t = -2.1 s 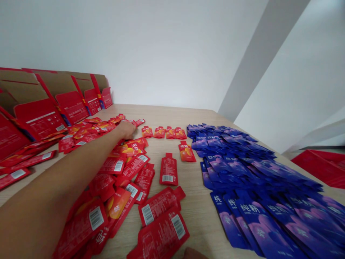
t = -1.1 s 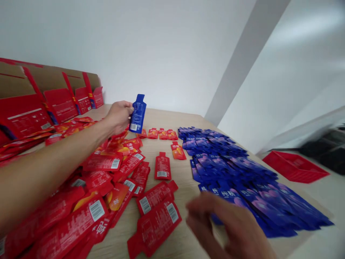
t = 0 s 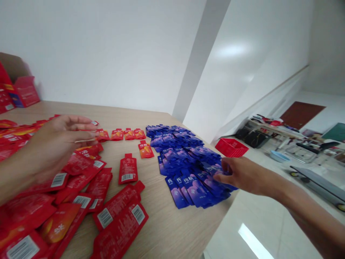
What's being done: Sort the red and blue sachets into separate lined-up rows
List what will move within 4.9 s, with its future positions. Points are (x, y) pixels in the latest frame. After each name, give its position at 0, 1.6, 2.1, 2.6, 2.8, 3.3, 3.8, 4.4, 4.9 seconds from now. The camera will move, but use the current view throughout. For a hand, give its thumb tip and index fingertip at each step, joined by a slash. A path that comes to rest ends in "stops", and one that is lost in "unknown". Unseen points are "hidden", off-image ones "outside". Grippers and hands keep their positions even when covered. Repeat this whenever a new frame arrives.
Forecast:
red sachet: hidden hidden (92, 139) (83, 138) (89, 141) (93, 138) stops
left hand: (100, 135)/(92, 125) (106, 143)/(105, 135) (95, 146)/(90, 141) (88, 136)/(84, 138) (87, 149)/(85, 143) (95, 149)/(86, 142) (95, 154)/(89, 152) (95, 146)/(102, 147) (98, 135)/(102, 129)
right hand: (213, 172)/(223, 173) (135, 223)/(124, 235) unknown

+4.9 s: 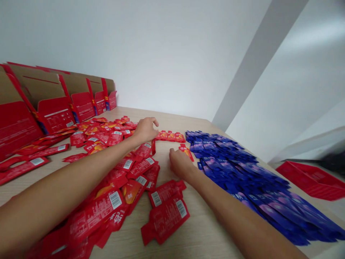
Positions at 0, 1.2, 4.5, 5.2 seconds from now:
red sachet: (146, 149) (169, 155) (166, 150) (166, 150)
left hand: (154, 132)/(157, 128) (166, 163)/(172, 152) unknown

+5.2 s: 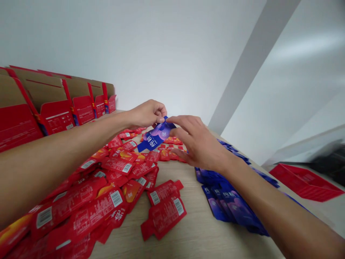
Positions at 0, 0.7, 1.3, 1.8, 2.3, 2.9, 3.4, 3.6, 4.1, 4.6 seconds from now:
blue sachet: (156, 136) (236, 145) (290, 193) (275, 196) hidden hidden hidden hidden hidden hidden
red sachet: hidden hidden (155, 154) (155, 154) (155, 154) (157, 148) (155, 150) stops
red sachet: hidden hidden hidden hidden hidden hidden hidden hidden (146, 152) (138, 145)
left hand: (162, 123)/(165, 120) (219, 144)/(218, 137) (200, 188)/(194, 180) (199, 191)/(193, 184) (151, 148)/(148, 145) (149, 147)/(152, 146) unknown
right hand: (172, 148)/(168, 138) (250, 157)/(254, 155) (270, 183)/(290, 188) (257, 191)/(271, 193) (243, 176)/(249, 180) (190, 210)/(185, 214) (192, 211)/(188, 210) (191, 211)/(186, 210) (188, 212)/(182, 210) (186, 213)/(182, 211)

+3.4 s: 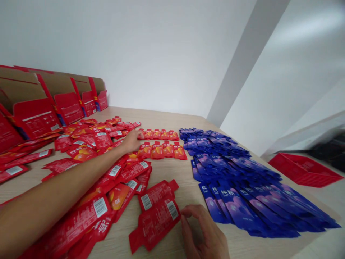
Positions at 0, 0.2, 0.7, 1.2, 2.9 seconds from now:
red sachet: hidden hidden (137, 152) (129, 144) (137, 150)
red sachet: (157, 221) (157, 221) (157, 221) (157, 221) (177, 177)
right hand: (186, 217)/(181, 217) (185, 217)/(179, 217) (182, 218)/(176, 216) (180, 219)/(175, 217) (186, 179)/(183, 173)

